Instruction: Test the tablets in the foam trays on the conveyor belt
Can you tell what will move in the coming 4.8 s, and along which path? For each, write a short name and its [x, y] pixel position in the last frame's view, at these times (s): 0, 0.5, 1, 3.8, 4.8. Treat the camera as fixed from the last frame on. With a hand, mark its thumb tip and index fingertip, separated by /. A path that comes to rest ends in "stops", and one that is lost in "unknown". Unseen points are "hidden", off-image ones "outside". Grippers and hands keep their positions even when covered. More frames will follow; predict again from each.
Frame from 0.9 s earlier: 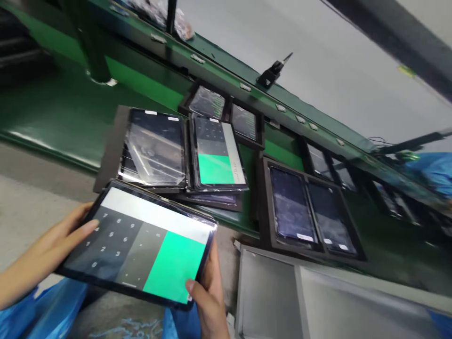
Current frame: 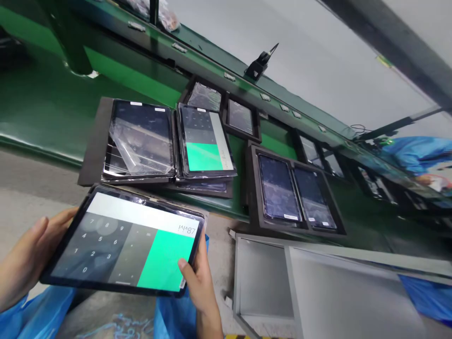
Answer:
black tablet with lit screen: [125, 240] [119, 244] [128, 245] [189, 63] [189, 63]
left hand: [53, 210]/[87, 210] [61, 220]/[83, 214] unknown
right hand: [185, 260]/[200, 225] [183, 271]/[195, 227] [190, 265]/[203, 226] [237, 131]/[242, 123] [233, 177]/[228, 165]

